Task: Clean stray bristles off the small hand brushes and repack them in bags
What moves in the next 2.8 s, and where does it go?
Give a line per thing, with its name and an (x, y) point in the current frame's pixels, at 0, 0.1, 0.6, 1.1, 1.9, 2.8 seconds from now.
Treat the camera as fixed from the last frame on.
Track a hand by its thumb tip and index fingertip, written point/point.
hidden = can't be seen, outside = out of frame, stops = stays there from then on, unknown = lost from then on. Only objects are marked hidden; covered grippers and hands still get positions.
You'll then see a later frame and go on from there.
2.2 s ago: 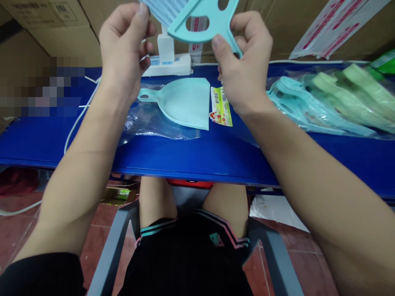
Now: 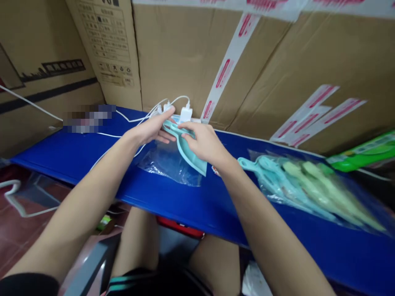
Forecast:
small turquoise hand brush: (187, 132) (184, 137) (194, 126) (195, 124) (196, 121) (191, 114)
small turquoise dustpan: (191, 150) (186, 151) (195, 130) (198, 121) (199, 124) (195, 112)
left hand: (176, 108)/(177, 126) (179, 111)/(176, 125) (175, 115)/(177, 117) (167, 104)/(172, 107) (176, 114)/(172, 108) (175, 110)/(174, 107)
right hand: (180, 135)/(174, 131) (175, 136)/(167, 135) (178, 125)/(168, 117) (204, 120)/(201, 119) (200, 128)/(207, 120) (223, 114)/(217, 128)

